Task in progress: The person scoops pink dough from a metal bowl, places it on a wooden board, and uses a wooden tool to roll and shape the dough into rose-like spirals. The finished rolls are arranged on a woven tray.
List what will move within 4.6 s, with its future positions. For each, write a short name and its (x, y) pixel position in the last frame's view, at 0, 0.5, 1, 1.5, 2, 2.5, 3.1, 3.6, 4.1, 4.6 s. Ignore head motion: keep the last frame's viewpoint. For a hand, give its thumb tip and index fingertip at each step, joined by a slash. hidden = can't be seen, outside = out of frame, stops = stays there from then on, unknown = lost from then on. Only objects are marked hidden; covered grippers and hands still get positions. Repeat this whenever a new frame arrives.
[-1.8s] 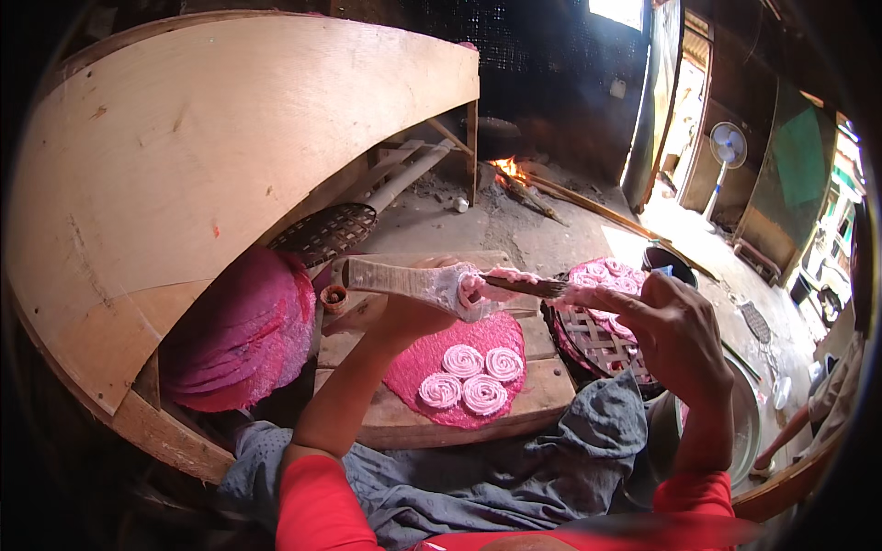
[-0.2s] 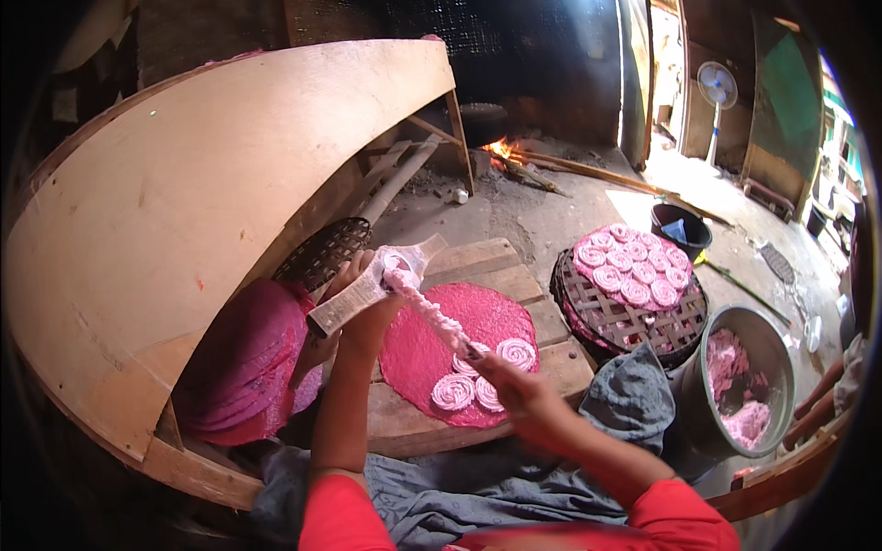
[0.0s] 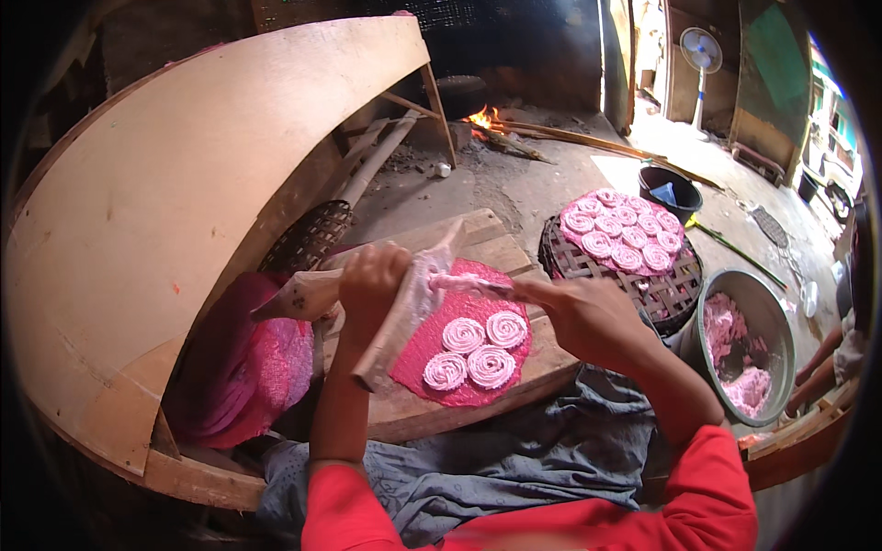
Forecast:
wooden dough press with orange barrel: (418, 296) (371, 264) (386, 293) (447, 296) (325, 280) (380, 252) (473, 303) (443, 298) (412, 318) (397, 312)
wooden plunger with crossbar handle: (314, 293) (301, 292) (320, 303) (342, 315) (365, 328) (555, 291) (493, 259) (475, 245) (403, 282) (393, 273)
thin wooden spatula: (480, 285) (643, 350) (734, 386) (734, 386) (734, 386) (734, 386) hidden hidden hidden hidden
left hand: (408, 267)/(393, 260) (385, 250)/(360, 253) (394, 270)/(374, 263) (456, 286)/(435, 276) (372, 284)/(355, 258) (416, 247)/(410, 238) (502, 322)/(510, 296) (312, 191)/(365, 155) (300, 287)/(315, 267) (275, 283)/(291, 259)
right hand: (539, 312)/(515, 294) (693, 343)/(679, 315) (643, 284)/(649, 279) (526, 276)/(529, 258) (612, 217)/(567, 199) (591, 267)/(528, 301) (511, 306)/(514, 232) (551, 244)/(488, 342) (437, 273)/(446, 308) (435, 259)/(440, 299)

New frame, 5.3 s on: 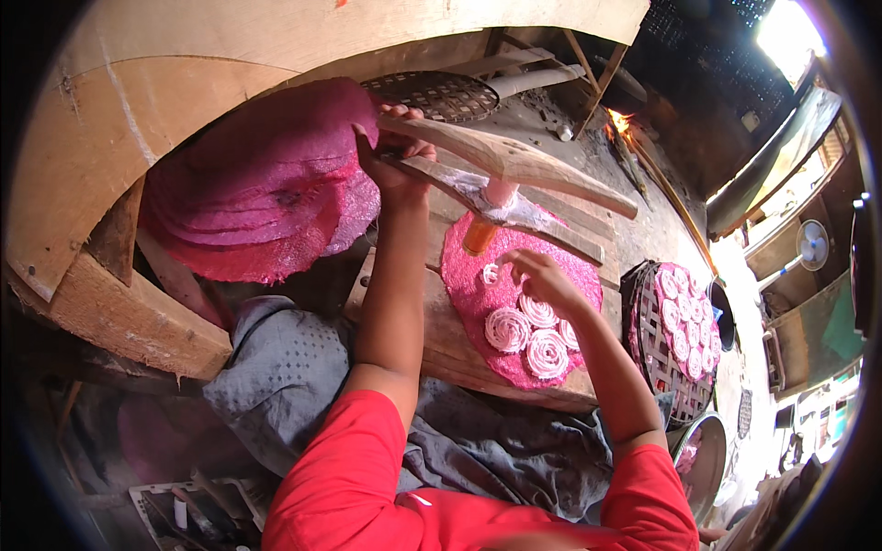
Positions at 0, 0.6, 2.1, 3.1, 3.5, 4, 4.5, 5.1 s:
wooden dough press with orange barrel: (493, 209) (486, 211) (510, 248) (521, 261) (528, 262) (521, 252) (535, 241) (559, 238)
wooden plunger with crossbar handle: (510, 161) (506, 157) (538, 212) (543, 228) (546, 212) (548, 218) (551, 211) (576, 208)
left hand: (351, 124)/(384, 107) (336, 138)/(361, 99) (397, 119)/(442, 115) (417, 136)/(438, 135) (413, 123)/(418, 120) (408, 95)/(448, 106) (440, 134)/(475, 138) (451, 116)/(485, 122)
right hand: (511, 255)/(498, 263) (733, 357)/(721, 358) (595, 250)/(566, 273) (601, 248)/(548, 272) (525, 269)/(507, 284) (564, 239)/(534, 257) (590, 225)/(573, 263) (610, 213)/(600, 265)

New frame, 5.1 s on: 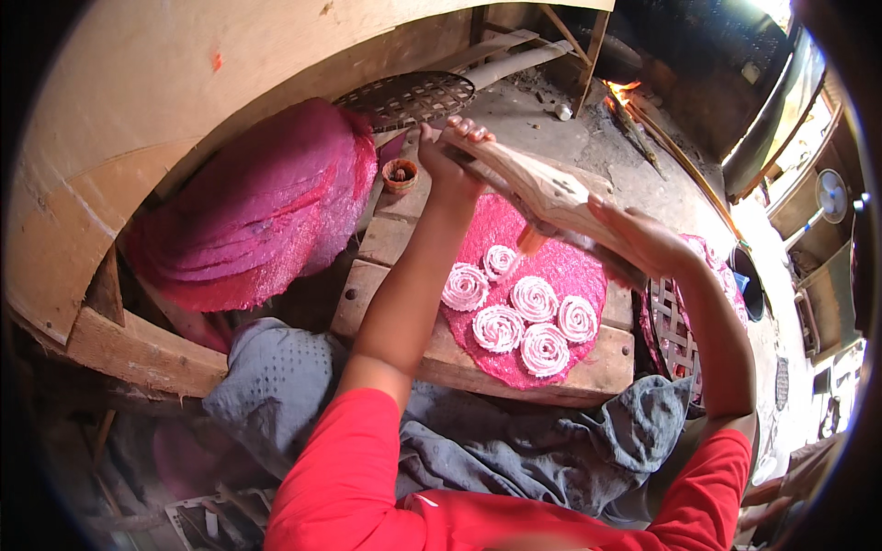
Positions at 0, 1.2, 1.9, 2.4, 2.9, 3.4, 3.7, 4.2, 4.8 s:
wooden dough press with orange barrel: (540, 226) (519, 233) (479, 204) (468, 209) (491, 195) (466, 197) (483, 189) (524, 166) (514, 171)
wooden plunger with crossbar handle: (554, 191) (533, 200) (492, 178) (484, 182) (508, 179) (485, 178) (504, 172) (547, 157) (539, 159)
left hand: (415, 117)/(446, 118) (384, 113)/(408, 123) (350, 116)/(384, 118) (351, 108)/(380, 119) (440, 122)/(449, 159) (421, 173)/(417, 193) (427, 211)/(425, 212) (440, 252)/(438, 239) (441, 249)/(449, 238)
right hand: (589, 192)/(589, 250) (519, 230)/(509, 228) (519, 180)/(529, 234) (516, 181)/(527, 236) (538, 190)/(518, 236) (519, 194)/(495, 243) (532, 190)/(505, 236) (574, 176)/(539, 219) (570, 177)/(536, 224)

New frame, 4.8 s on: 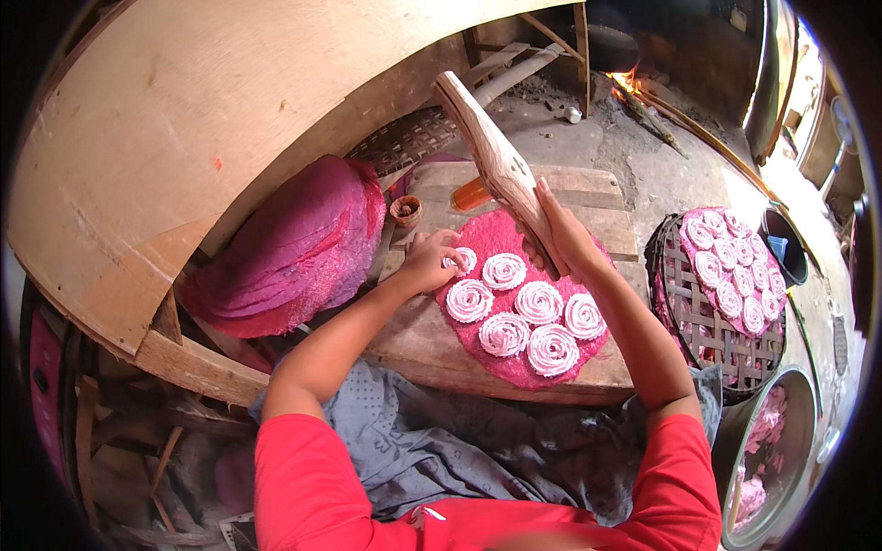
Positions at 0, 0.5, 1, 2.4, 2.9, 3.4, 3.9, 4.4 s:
wooden dough press with orange barrel: (489, 187) (521, 179) (510, 192) (435, 289) (543, 363) (516, 296) (447, 103) (365, 131)
wooden plunger with crossbar handle: (510, 171) (541, 170) (527, 178) (452, 260) (529, 374) (727, 369) (632, 188) (404, 205)
thin wooden spatula: hidden hidden hidden hidden hidden hidden (750, 507) (753, 475)
left hand: (456, 270)/(462, 259) (419, 187)/(449, 174) (444, 211)/(458, 187) (473, 298)/(483, 261) (570, 383)/(579, 361) (534, 318)/(540, 305) (482, 109)/(483, 86) (389, 149)/(379, 120)
right hand: (541, 180)/(523, 231) (544, 210)/(528, 235) (535, 230)/(523, 255) (510, 256)/(511, 290) (547, 377)/(530, 299) (781, 213)/(785, 190) (746, 277)/(730, 257) (731, 483)/(735, 483)

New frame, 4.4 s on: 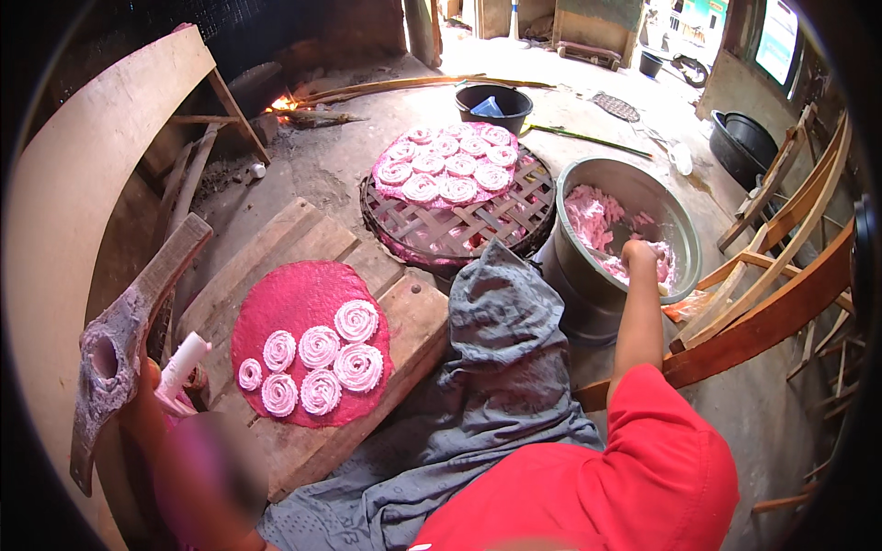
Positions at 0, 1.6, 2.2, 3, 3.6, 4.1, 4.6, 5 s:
wooden dough press with orange barrel: (113, 351) (178, 375) (210, 353) (203, 345) (190, 356) (173, 351) (157, 364) (200, 363)
wooden plunger with crossbar handle: (176, 379) (137, 364) (183, 431) (174, 448) (178, 463) (170, 455) (169, 466) (162, 467)
thin wooden spatula: (634, 248) (606, 211) (228, 342) (154, 375) (146, 394) (130, 356) (170, 362) (162, 391)
left hand: (133, 350)/(114, 334) (190, 361)/(156, 347) (245, 344)/(224, 334) (219, 326)/(204, 326) (219, 335)/(193, 328) (195, 327)/(174, 332) (187, 331)/(175, 338) (210, 341)/(187, 349)
right hand: (624, 270)/(629, 266) (625, 219)/(627, 219) (368, 238)/(350, 236) (318, 247)/(280, 237) (264, 293)/(237, 290) (284, 240)/(250, 234) (295, 268)/(254, 258) (260, 305)/(233, 301)

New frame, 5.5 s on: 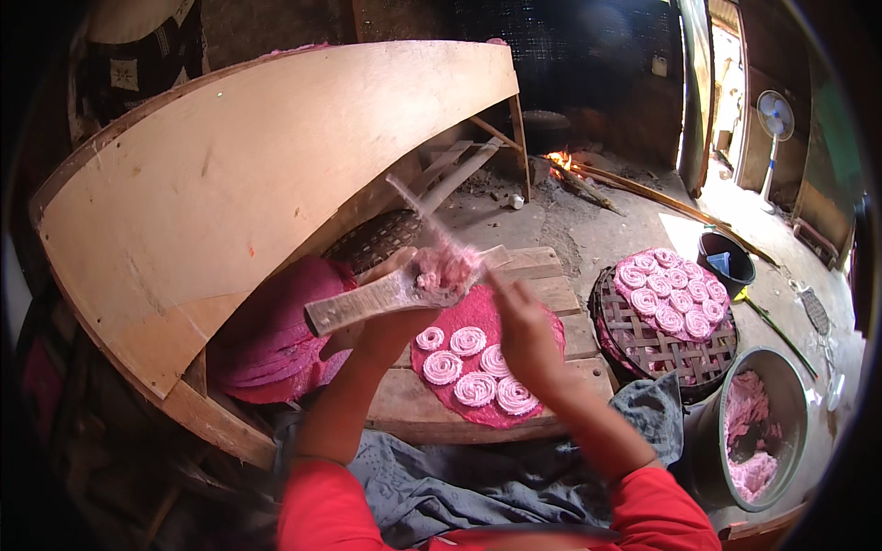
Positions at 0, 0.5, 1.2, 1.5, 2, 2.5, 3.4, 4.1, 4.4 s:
wooden dough press with orange barrel: (416, 281) (405, 281) (297, 262) (434, 263) (475, 319) (479, 362) (448, 314) (457, 314) (451, 295)
wooden plunger with crossbar handle: (345, 337) (333, 337) (378, 310) (532, 389) (597, 310) (538, 330) (474, 292) (475, 281) (466, 266)
thin wooden spatula: (444, 234) (465, 305) (648, 415) (715, 452) (715, 452) hidden hidden hidden hidden
left hand: (439, 281)/(430, 278) (428, 274)/(408, 268) (329, 260)/(334, 260) (447, 254)/(455, 263) (499, 342)/(489, 328) (497, 397)/(502, 376) (433, 226)/(392, 236) (430, 232)/(407, 244) (421, 216)/(399, 226)
right hand: (512, 310)/(496, 263) (501, 359)/(490, 332) (739, 425)/(744, 432) (586, 356)/(527, 373) (591, 328)/(584, 299) (541, 371)/(534, 317) (492, 346)/(492, 359) (501, 305)/(488, 334) (486, 294)/(486, 319)

